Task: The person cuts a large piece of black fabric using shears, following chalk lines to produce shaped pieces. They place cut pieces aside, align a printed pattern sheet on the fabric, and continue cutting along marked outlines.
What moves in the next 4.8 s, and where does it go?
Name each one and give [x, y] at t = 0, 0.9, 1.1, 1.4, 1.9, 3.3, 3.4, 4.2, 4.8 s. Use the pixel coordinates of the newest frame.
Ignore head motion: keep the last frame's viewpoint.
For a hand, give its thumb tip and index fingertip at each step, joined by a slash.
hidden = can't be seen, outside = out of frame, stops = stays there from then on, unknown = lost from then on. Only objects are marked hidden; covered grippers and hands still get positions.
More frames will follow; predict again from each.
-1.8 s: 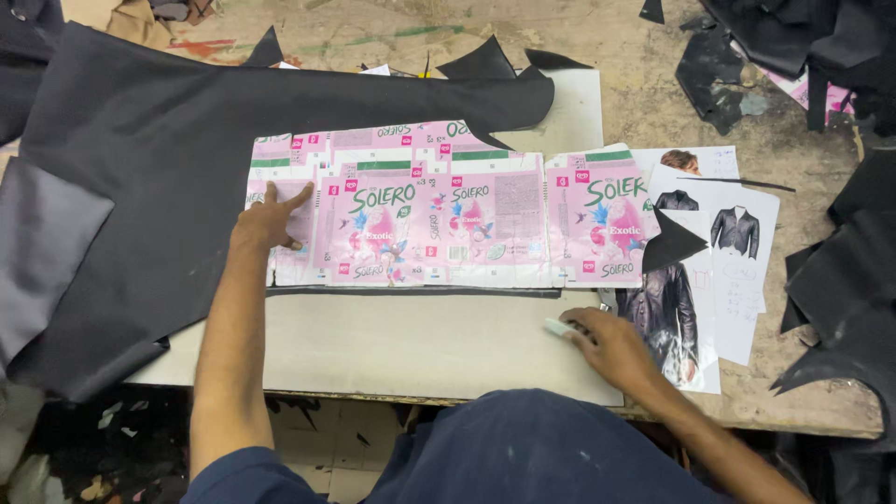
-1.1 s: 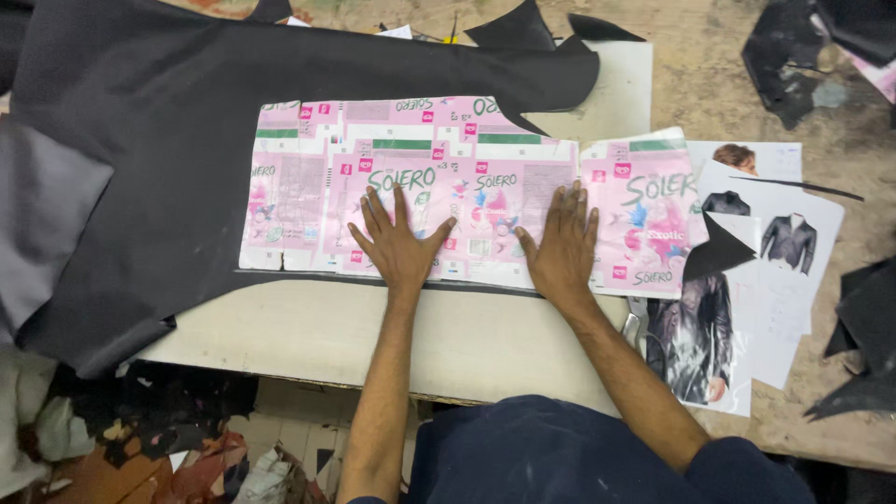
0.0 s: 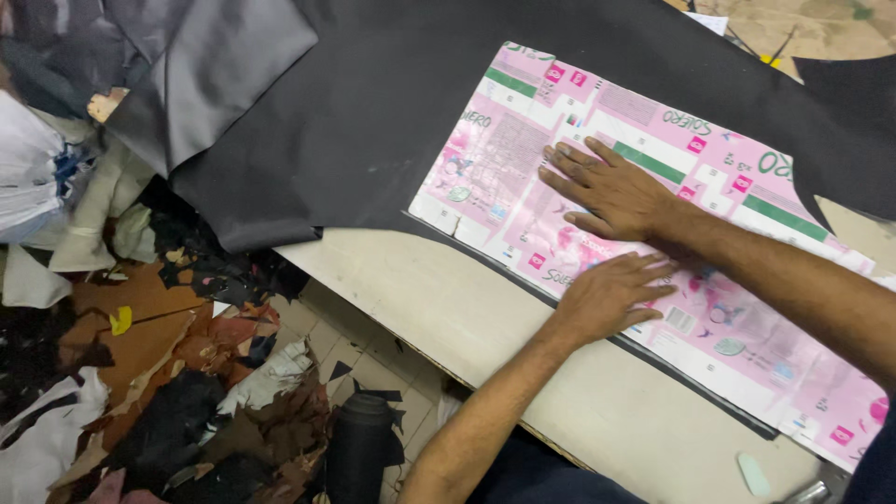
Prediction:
left hand: [660, 316]/[673, 289] [669, 330]/[686, 277] [651, 323]/[663, 278] [656, 316]/[649, 283] [663, 312]/[662, 244] [659, 345]/[669, 326] [662, 342]/[670, 323] [661, 356]/[667, 339] [661, 353]/[668, 336]
right hand: [565, 216]/[541, 169] [356, 194]/[353, 133] [433, 200]/[433, 138] [611, 220]/[625, 163] [704, 356]/[764, 317] [415, 201]/[404, 146] [396, 199]/[387, 141] [639, 235]/[679, 173] [717, 365]/[791, 338]

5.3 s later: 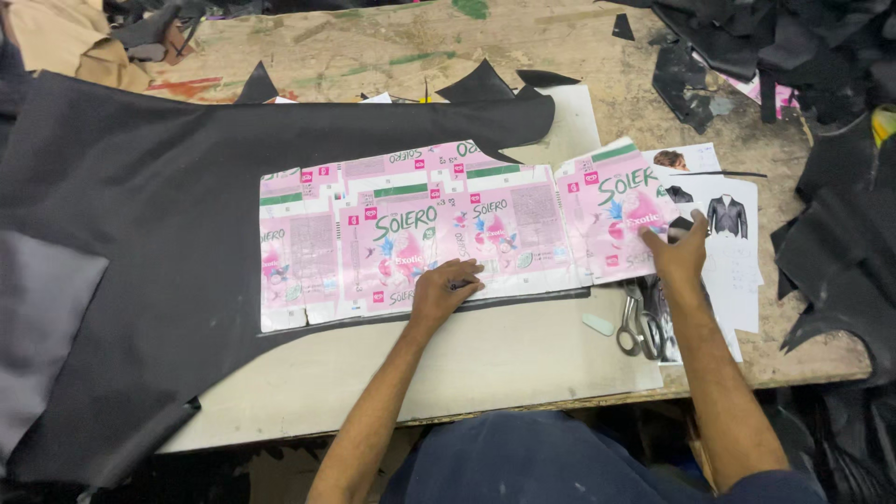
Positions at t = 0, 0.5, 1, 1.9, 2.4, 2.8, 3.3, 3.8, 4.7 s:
pink printed pattern sheet: [459, 231] [449, 196] [440, 169] [727, 95] stops
large metal shears: [634, 308] [634, 308] [634, 308] [622, 295] [631, 313] [597, 385] [561, 329] [560, 322] [587, 324]
left hand: [481, 284]/[476, 277] [487, 288]/[475, 232] [444, 303]/[419, 272] [481, 328]/[496, 315] [544, 292]/[549, 289] [541, 291]/[547, 288] [550, 299]/[545, 272] [545, 287]/[547, 279] [545, 286]/[546, 281]
right hand: [636, 230]/[678, 210] [521, 137]/[518, 122] [562, 71]/[556, 68] [638, 353]/[654, 336] [632, 354]/[641, 352] [638, 408]/[603, 439] [553, 361]/[550, 384] [552, 353]/[548, 376] [585, 374]/[591, 387]

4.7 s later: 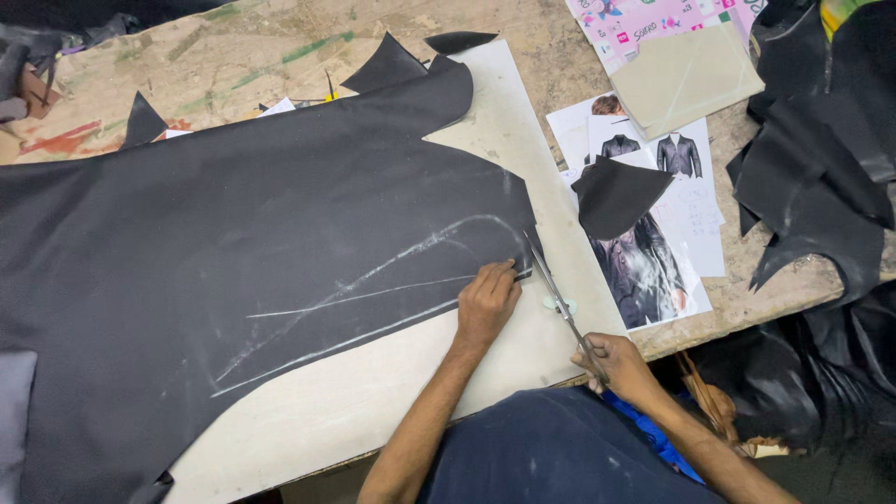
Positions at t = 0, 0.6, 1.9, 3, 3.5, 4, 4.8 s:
large metal shears: [561, 305] [562, 288] [574, 238] [559, 202] [531, 195] [525, 180] [506, 190]
large black fabric: [161, 287] [161, 287] [186, 265] [187, 258] [186, 267] [194, 275] [194, 282]
left hand: [512, 278]/[511, 274] [518, 282]/[515, 279] [501, 272]/[497, 271] [514, 281]/[511, 277] [516, 280]/[511, 274] [519, 280]/[512, 275] [529, 281]/[523, 280]
right hand: [571, 354]/[580, 366] [584, 311]/[587, 343] [611, 271]/[621, 270] [597, 213]/[617, 217] [576, 208]/[590, 202] [583, 190]/[584, 171] [569, 191]/[565, 170]

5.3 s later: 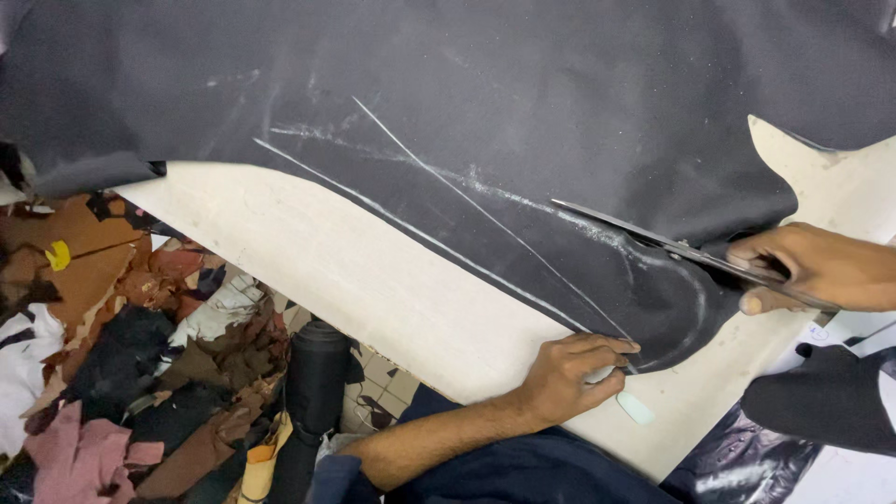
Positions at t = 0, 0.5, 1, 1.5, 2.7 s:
large metal shears: [679, 249] [668, 246] [630, 235] [606, 227] [521, 195]
large black fabric: [301, 49] [301, 57] [300, 55] [312, 59] [343, 62]
left hand: [622, 378]/[620, 369] [627, 373]/[629, 361] [635, 371]/[629, 366] [646, 381]/[647, 367] [688, 374]/[698, 368]
right hand: [743, 312]/[778, 285] [721, 310]/[753, 281] [674, 298]/[720, 272] [655, 286]/[698, 257] [559, 250]/[597, 222]

